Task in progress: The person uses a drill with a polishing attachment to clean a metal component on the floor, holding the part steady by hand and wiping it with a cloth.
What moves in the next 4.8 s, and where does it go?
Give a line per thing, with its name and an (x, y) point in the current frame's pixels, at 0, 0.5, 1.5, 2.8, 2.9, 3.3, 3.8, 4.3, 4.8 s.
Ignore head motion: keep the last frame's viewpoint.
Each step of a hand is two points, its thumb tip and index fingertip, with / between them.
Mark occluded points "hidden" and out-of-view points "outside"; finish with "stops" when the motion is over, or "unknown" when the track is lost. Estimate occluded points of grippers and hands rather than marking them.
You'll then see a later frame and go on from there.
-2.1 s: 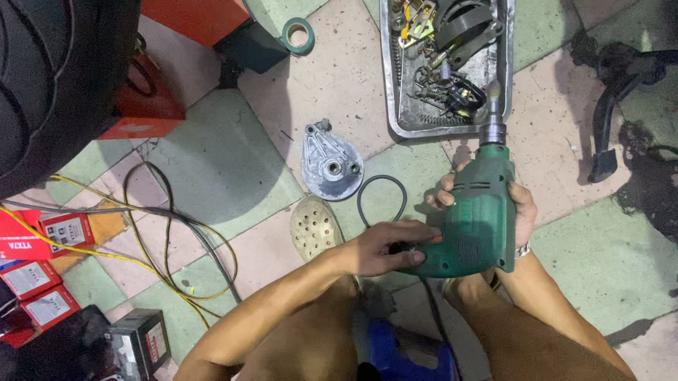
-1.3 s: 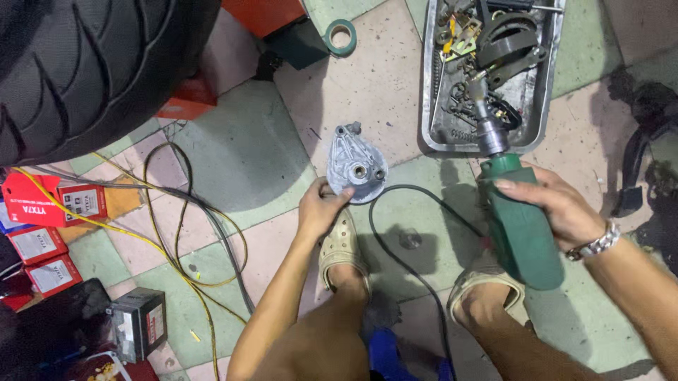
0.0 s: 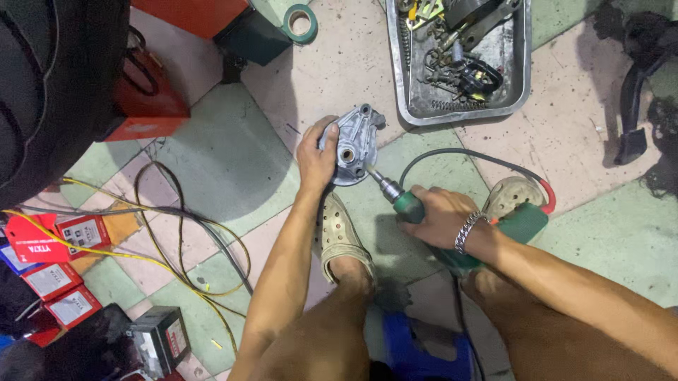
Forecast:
green corded drill: (453, 235) (451, 237) (449, 236) (451, 233) (451, 232) (450, 233) (452, 242) (452, 243) (462, 245)
silver metal brake plate: (353, 146) (356, 148) (359, 147) (361, 147) (361, 147) (361, 147) (361, 147) (360, 146) (370, 147)
left hand: (335, 126)/(333, 118) (338, 129)/(336, 122) (341, 128)/(340, 121) (331, 123)/(345, 121) (330, 122)/(345, 121) (327, 121)/(345, 121) (332, 125)/(345, 122) (335, 131)/(339, 127) (340, 140)/(344, 137)
right hand: (403, 228)/(412, 202) (404, 227)/(413, 200) (405, 226)/(412, 201) (407, 226)/(412, 195) (406, 226)/(412, 197) (403, 227)/(411, 201) (400, 236)/(408, 208) (400, 236)/(408, 213) (405, 242)/(412, 213)

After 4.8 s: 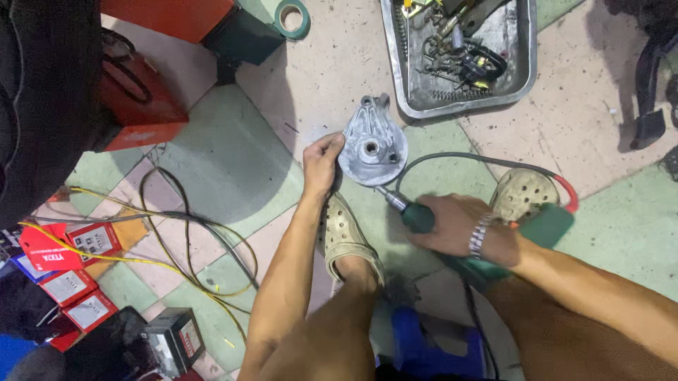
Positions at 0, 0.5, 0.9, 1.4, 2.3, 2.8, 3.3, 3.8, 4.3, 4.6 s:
green corded drill: (468, 243) (485, 239) (482, 231) (481, 233) (466, 239) stops
silver metal brake plate: (372, 144) (361, 130) (353, 136) (343, 146) (349, 157) (355, 159) (357, 157) stops
left hand: (342, 138)/(346, 134) (333, 162)/(315, 125) (356, 160)/(340, 141) (335, 171)/(328, 156) (359, 170)/(341, 157) (349, 179)/(353, 150) stops
right hand: (409, 241)/(416, 211) (431, 234)/(447, 212) (443, 220)/(449, 188) (433, 222)/(443, 186) (413, 235)/(417, 202) (423, 237)/(428, 203) (418, 238)/(431, 194) (423, 247)/(430, 210) (414, 241)/(426, 199) (417, 237)/(423, 197)

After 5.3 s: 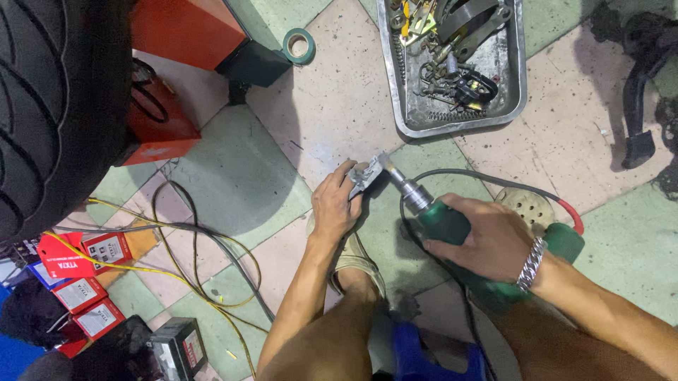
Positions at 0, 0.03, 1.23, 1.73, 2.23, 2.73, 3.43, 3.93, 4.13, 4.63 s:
green corded drill: (479, 254) (480, 253) (483, 263) (488, 268) (484, 274) stops
silver metal brake plate: (366, 177) (366, 177) (368, 183) (359, 188) (358, 186) (359, 192) stops
left hand: (357, 193)/(359, 169) (356, 194)/(358, 170) (358, 195)/(367, 172) (350, 188)/(360, 181) (352, 189)/(361, 180) (348, 191)/(362, 183) stops
right hand: (422, 248)/(431, 211) (422, 247)/(431, 208) (427, 260)/(432, 220) (435, 268)/(439, 218) (436, 275)/(431, 223) (435, 271)/(439, 225) (437, 274)/(438, 225) (435, 272)/(437, 224) (432, 269)/(436, 219) (436, 274)/(438, 225)

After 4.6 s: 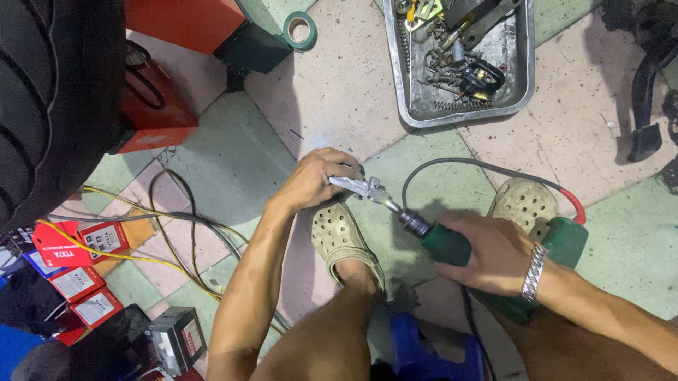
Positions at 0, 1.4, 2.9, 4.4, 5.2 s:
green corded drill: (488, 270) (491, 265) (481, 253) (483, 255) (485, 245)
silver metal brake plate: (357, 186) (359, 188) (369, 187) (372, 184) (360, 173)
left hand: (349, 186)/(359, 178) (340, 187)/(354, 178) (362, 191)/(358, 188) (363, 182)/(357, 182) (338, 188)/(343, 164)
right hand: (436, 269)/(439, 218) (440, 262)/(447, 217) (430, 247)/(439, 220) (438, 249)/(436, 217) (437, 236)/(449, 209)

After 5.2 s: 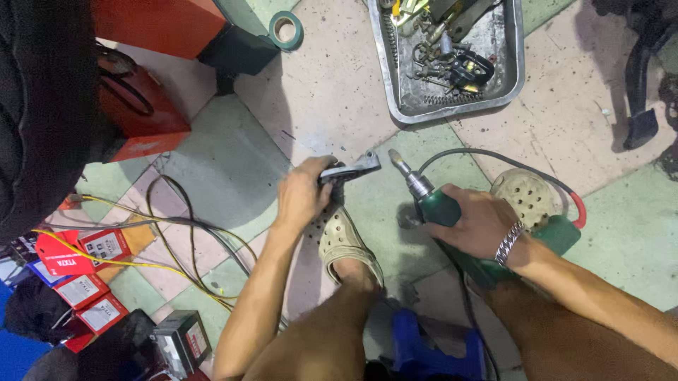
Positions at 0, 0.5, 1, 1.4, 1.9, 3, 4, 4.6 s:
green corded drill: (475, 237) (464, 233) (455, 233) (453, 238) (453, 239) (455, 250) (460, 251) (459, 254)
left hand: (327, 185)/(331, 162) (336, 191)/(332, 166) (344, 191)/(333, 167) (339, 192)/(333, 168) (338, 191)/(333, 167) (339, 190)/(333, 168) (345, 193)/(339, 171) (347, 194)/(340, 172)
right hand: (426, 230)/(439, 202) (420, 226)/(430, 187) (407, 225)/(418, 206) (403, 235)/(415, 215) (407, 234)/(419, 218) (403, 250)/(400, 207) (406, 251)/(411, 209) (407, 256)/(403, 208)

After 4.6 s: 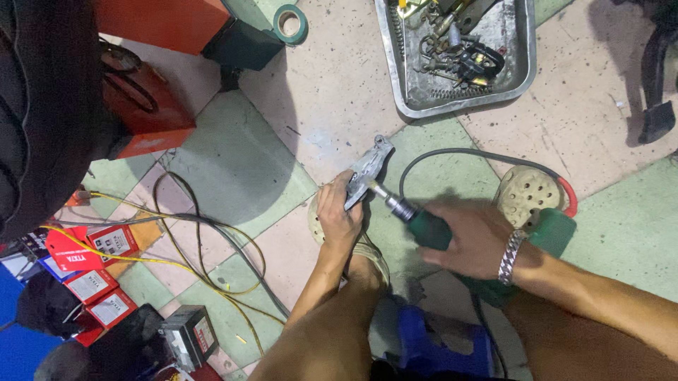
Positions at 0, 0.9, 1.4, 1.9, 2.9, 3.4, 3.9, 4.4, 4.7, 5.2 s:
green corded drill: (471, 257) (474, 247) (468, 235) (467, 229) (478, 241) (478, 248) (475, 252) stops
silver metal brake plate: (367, 173) (364, 172) (364, 175) (364, 175) (359, 184) (352, 180) (353, 177) (356, 180) stops
right hand: (417, 258)/(414, 209) (424, 242)/(433, 216) (421, 230)/(429, 206) (421, 223)/(434, 186) (428, 234)/(433, 198) (425, 244)/(433, 207) (423, 249)/(435, 201) (421, 247)/(432, 210) (422, 249)/(433, 211) (417, 252)/(423, 214)

